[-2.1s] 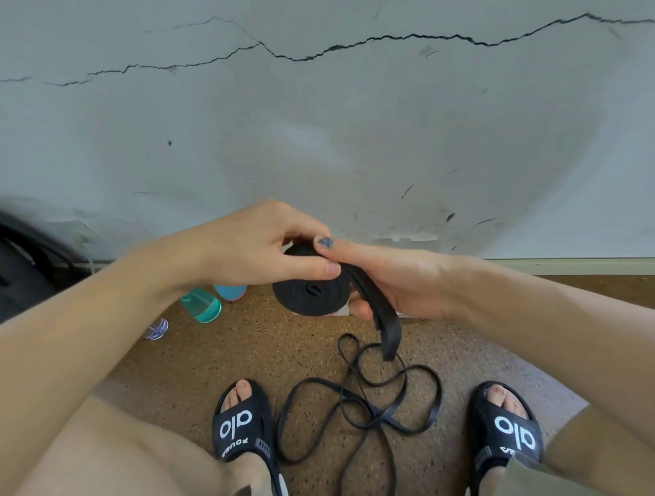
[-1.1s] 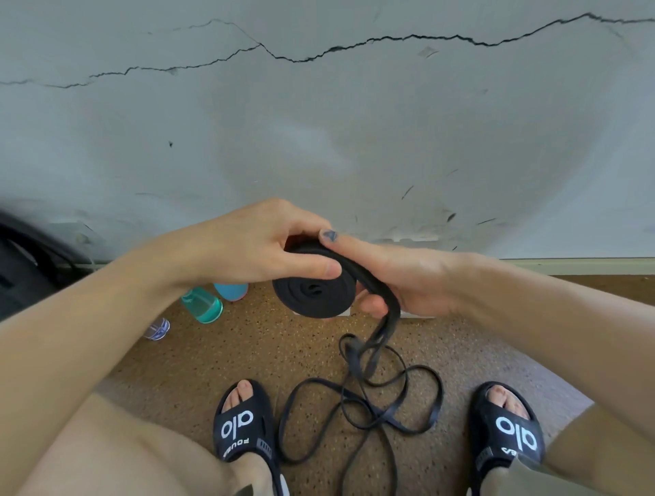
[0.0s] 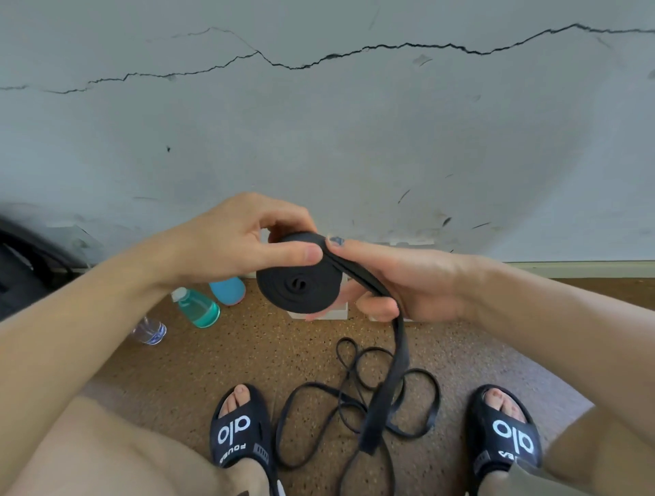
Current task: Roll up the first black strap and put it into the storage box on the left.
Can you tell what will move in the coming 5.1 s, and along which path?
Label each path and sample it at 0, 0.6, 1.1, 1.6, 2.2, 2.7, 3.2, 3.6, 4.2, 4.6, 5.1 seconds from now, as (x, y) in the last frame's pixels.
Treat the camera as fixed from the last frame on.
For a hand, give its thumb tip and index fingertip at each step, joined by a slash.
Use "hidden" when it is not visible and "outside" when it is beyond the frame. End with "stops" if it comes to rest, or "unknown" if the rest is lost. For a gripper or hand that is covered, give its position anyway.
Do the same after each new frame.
wide black strap: (301, 283) (310, 277) (309, 280) (301, 279) (304, 254) (289, 272) (297, 289) (294, 264) (291, 264) (298, 294) (305, 262)
left hand: (324, 251)/(321, 256) (334, 240)/(330, 247) (328, 238)/(325, 247) (326, 242)/(317, 249) (321, 213)/(317, 220) (320, 224)/(311, 236) (335, 262)/(323, 260) (319, 218)/(317, 230) (318, 211)/(319, 225) (341, 249)/(327, 256) (329, 204)/(331, 218)
right hand: (327, 239)/(305, 277) (330, 231)/(317, 269) (333, 238)/(317, 273) (335, 230)/(323, 261) (340, 214)/(298, 252) (337, 236)/(320, 264) (323, 240)/(306, 275) (335, 221)/(296, 267) (331, 230)/(301, 285) (326, 244)/(315, 286) (335, 218)/(300, 276)

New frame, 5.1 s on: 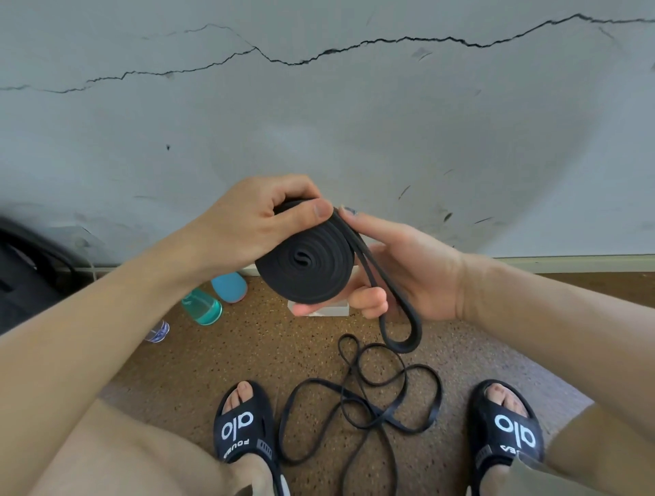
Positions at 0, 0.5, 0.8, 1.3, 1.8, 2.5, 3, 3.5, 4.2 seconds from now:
wide black strap: (305, 259) (293, 269) (298, 239) (308, 210) (310, 199) (312, 230) (322, 278) (319, 290) (318, 290)
left hand: (328, 201)/(330, 215) (321, 223)/(314, 236) (306, 185)/(313, 207) (300, 158)/(321, 186) (295, 149)/(324, 174) (299, 216)/(308, 226) (319, 283)/(309, 275) (313, 299)/(298, 298) (317, 299)/(293, 299)
right hand: (334, 214)/(300, 273) (338, 222)/(326, 265) (349, 208)/(349, 226) (367, 180)/(363, 206) (357, 159)/(348, 161) (324, 215)/(336, 215) (337, 268)/(344, 271) (332, 285)/(339, 286) (331, 286)/(339, 286)

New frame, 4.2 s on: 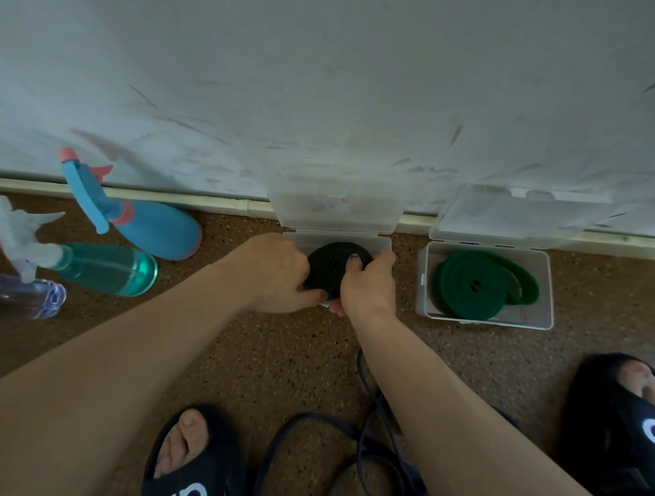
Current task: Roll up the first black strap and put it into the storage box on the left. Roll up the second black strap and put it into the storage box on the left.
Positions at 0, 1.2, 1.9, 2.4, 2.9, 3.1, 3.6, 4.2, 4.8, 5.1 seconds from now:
wide black strap: (332, 267) (334, 270) (342, 271) (344, 271) (344, 268) (345, 267) (342, 270) (336, 283) stops
thin black strap: (358, 436) (358, 436) (358, 436) (358, 436) (358, 436) (358, 436) (358, 436) (373, 451) outside outside
left hand: (330, 290)/(283, 287) (325, 296)/(299, 282) (322, 299)/(306, 286) (321, 299)/(309, 286) (326, 301)/(333, 292) (325, 302)/(331, 294) (316, 303)/(308, 296) (343, 374)/(346, 351) (395, 451)/(434, 351) unknown
right hand: (355, 258)/(367, 255) (349, 263)/(355, 259) (357, 285)/(356, 283) (360, 291)/(369, 280) (331, 300)/(368, 291) (334, 299)/(364, 282) (338, 292)/(368, 260) (360, 385)/(380, 365) (379, 361)/(352, 387) unknown

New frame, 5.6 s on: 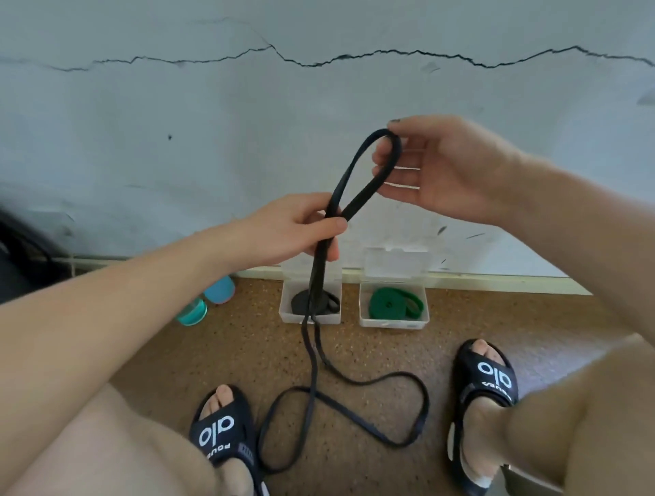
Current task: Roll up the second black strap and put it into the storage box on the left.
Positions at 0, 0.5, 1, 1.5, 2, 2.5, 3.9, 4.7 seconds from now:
thin black strap: (314, 343) (330, 323) (350, 312) (350, 307) (351, 305) (343, 307) (330, 318) (325, 315)
left hand: (343, 221)/(344, 228) (334, 240)/(342, 234) (342, 206)/(346, 208) (361, 203)/(363, 188) (346, 196)/(351, 200) (361, 222)/(363, 218) (341, 236)/(344, 232) (338, 241)/(344, 236)
right hand: (385, 130)/(386, 145) (355, 145)/(373, 169) (341, 150)/(365, 148) (332, 154)/(358, 165) (341, 156)/(363, 150) (360, 143)/(392, 140) (342, 165)/(348, 173) (375, 165)/(375, 210)

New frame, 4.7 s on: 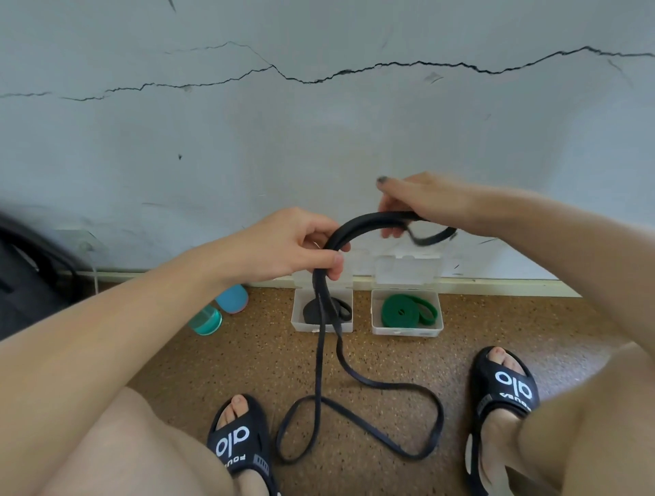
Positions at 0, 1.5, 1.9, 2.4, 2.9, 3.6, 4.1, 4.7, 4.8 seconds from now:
thin black strap: (330, 337) (343, 324) (329, 299) (337, 317) (329, 282) (327, 270) (333, 270) (359, 295) (340, 289)
left hand: (343, 259)/(348, 253) (349, 252)/(354, 232) (343, 238)/(349, 230) (348, 246)/(345, 223) (347, 246)/(347, 237) (339, 243)/(337, 224) (345, 257)/(341, 228) (353, 245)/(344, 215) (351, 247)/(342, 221)
right hand: (377, 181)/(380, 226) (364, 160)/(373, 171) (396, 194)/(404, 210) (333, 185)/(344, 222) (354, 156)/(364, 162) (390, 135)/(400, 142) (386, 133)/(396, 140) (338, 182)/(335, 231) (340, 182)/(350, 216)

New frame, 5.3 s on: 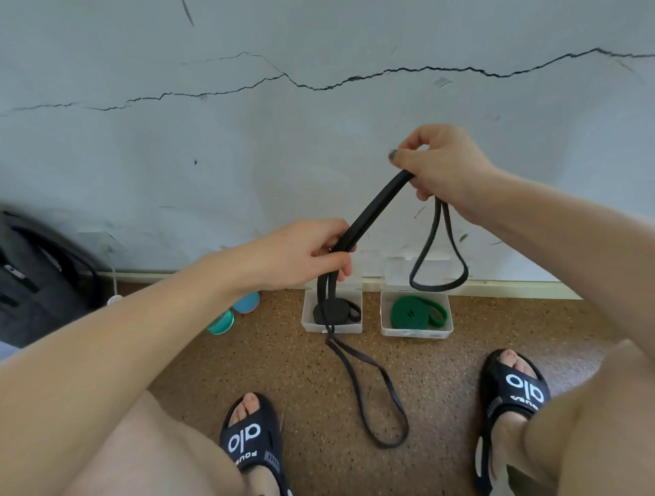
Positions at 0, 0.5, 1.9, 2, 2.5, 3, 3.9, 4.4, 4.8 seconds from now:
thin black strap: (350, 237) (349, 241) (344, 211) (346, 214) (348, 216) (352, 210) (371, 240) (353, 244) (366, 235)
left hand: (349, 257)/(350, 254) (352, 259)/(345, 269) (337, 239)/(325, 232) (336, 239)/(325, 236) (331, 230)/(335, 243) (342, 246)/(342, 239) (337, 240)/(328, 261) (346, 261)/(332, 271) (341, 273)/(330, 280)
right hand: (394, 154)/(400, 161) (398, 157)/(405, 165) (377, 162)/(409, 181) (380, 164)/(413, 182) (384, 165)/(414, 183) (390, 154)/(416, 176) (426, 257)/(433, 270) (341, 226)/(364, 242) (376, 211)/(413, 210)

